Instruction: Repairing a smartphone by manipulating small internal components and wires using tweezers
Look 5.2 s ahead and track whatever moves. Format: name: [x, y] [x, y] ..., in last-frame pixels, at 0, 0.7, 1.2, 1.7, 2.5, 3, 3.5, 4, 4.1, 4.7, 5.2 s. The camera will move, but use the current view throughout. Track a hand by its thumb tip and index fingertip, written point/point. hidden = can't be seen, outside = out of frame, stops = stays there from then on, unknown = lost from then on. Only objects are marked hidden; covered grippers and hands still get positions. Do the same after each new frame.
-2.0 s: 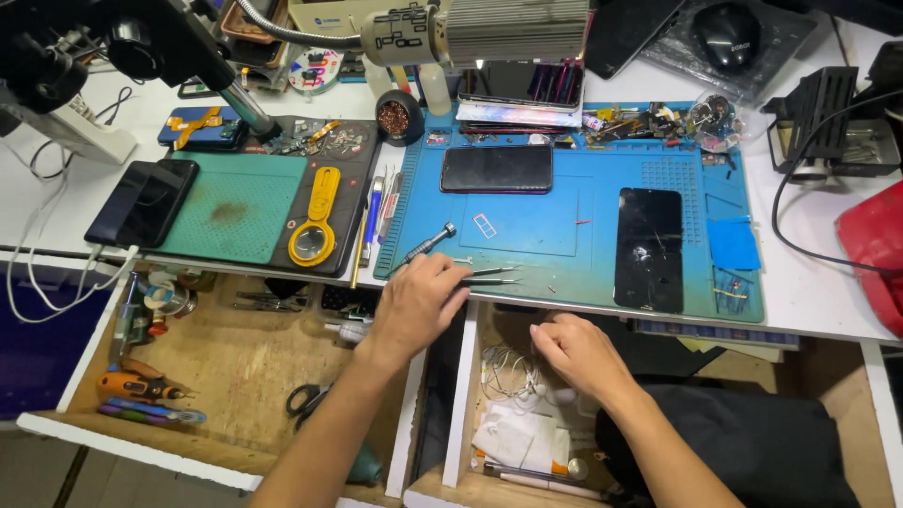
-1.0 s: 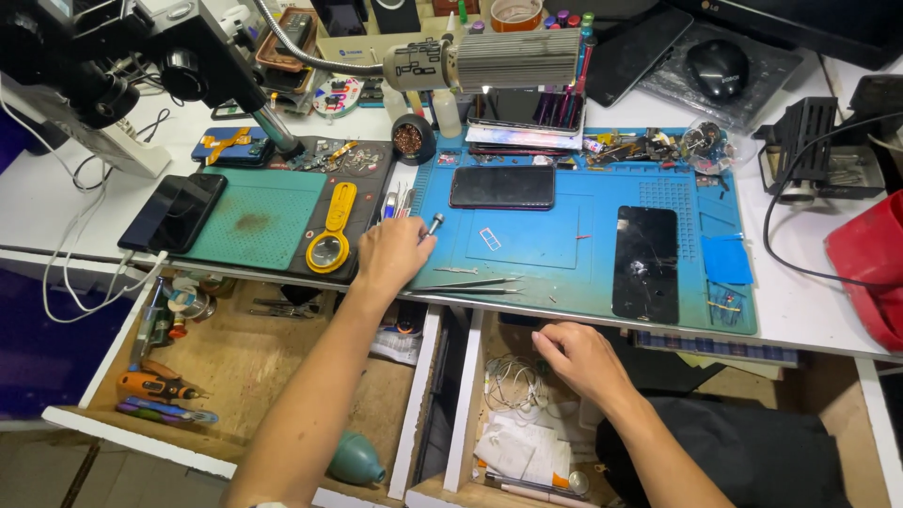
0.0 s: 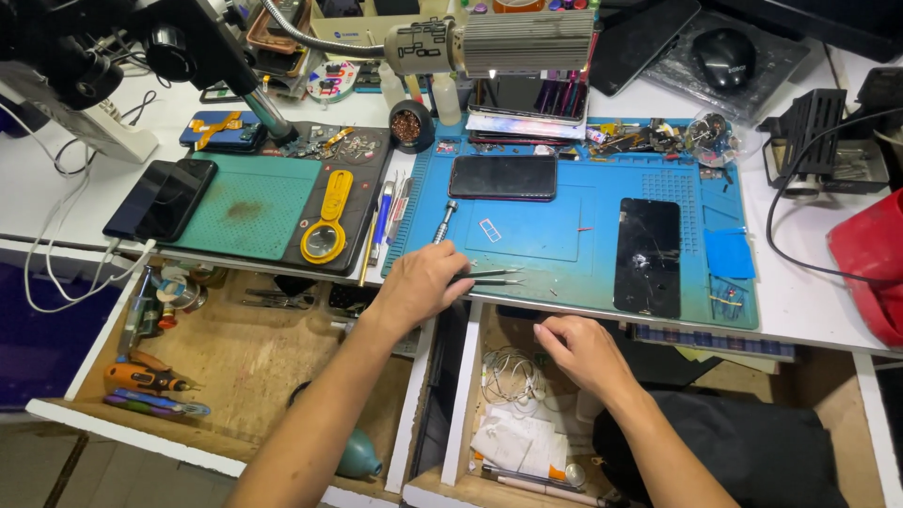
curved metal tweezers: [474, 277] [472, 265] [444, 234] [584, 209] [517, 287] [502, 327] [469, 308] [473, 316] [472, 315] [469, 321] [456, 288]
tiny red phone button strip: [584, 229] [584, 229] [584, 229] hidden hidden hidden [525, 329] [522, 336] [522, 336] [523, 342] [524, 335]
left hand: [467, 284]/[463, 271] [462, 271]/[448, 276] [441, 249]/[444, 240] [579, 230]/[577, 223] [512, 296]/[509, 290] [500, 338]/[501, 327] [505, 323]/[507, 317] [507, 327]/[512, 329] [507, 327]/[512, 329] [503, 327]/[511, 335] [463, 299]/[497, 302]
right hand: [539, 331]/[546, 347] [539, 331]/[547, 348] [540, 332]/[549, 349] [541, 330]/[548, 344] [537, 317]/[519, 338] [519, 335]/[513, 345] [532, 324]/[524, 332] [527, 332]/[522, 330] [526, 334]/[521, 330] [527, 338]/[521, 342] [530, 328]/[526, 334]

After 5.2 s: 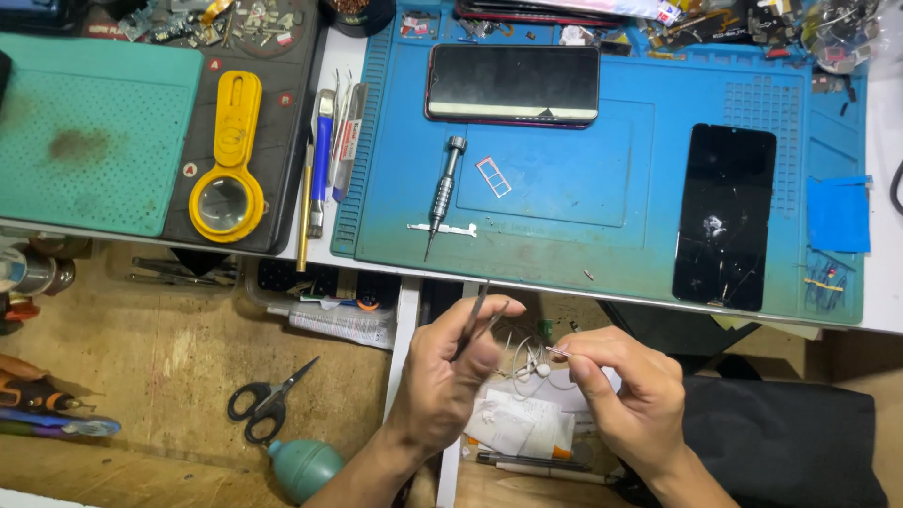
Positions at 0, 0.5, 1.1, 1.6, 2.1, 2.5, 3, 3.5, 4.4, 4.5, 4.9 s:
curved metal tweezers: [467, 329] [475, 283] [519, 234] [518, 236] [526, 232] [527, 232] [526, 229] [523, 232] [530, 237] [537, 232] [543, 233]
tiny red phone button strip: [556, 351] [574, 315] [582, 296] [578, 287] [582, 286] [580, 287] [582, 283] [583, 284] stops
left hand: [479, 342]/[520, 312] [466, 293]/[478, 277] [490, 237]/[509, 228] [492, 237]/[509, 232] [501, 228]/[516, 228] [501, 230]/[516, 227] [501, 228]/[516, 225] [495, 229]/[510, 226] [511, 237]/[523, 235] [519, 233]/[531, 229] [520, 231]/[535, 231]
right hand: [573, 357]/[563, 358] [585, 322]/[574, 335] [589, 317]/[577, 327] stops

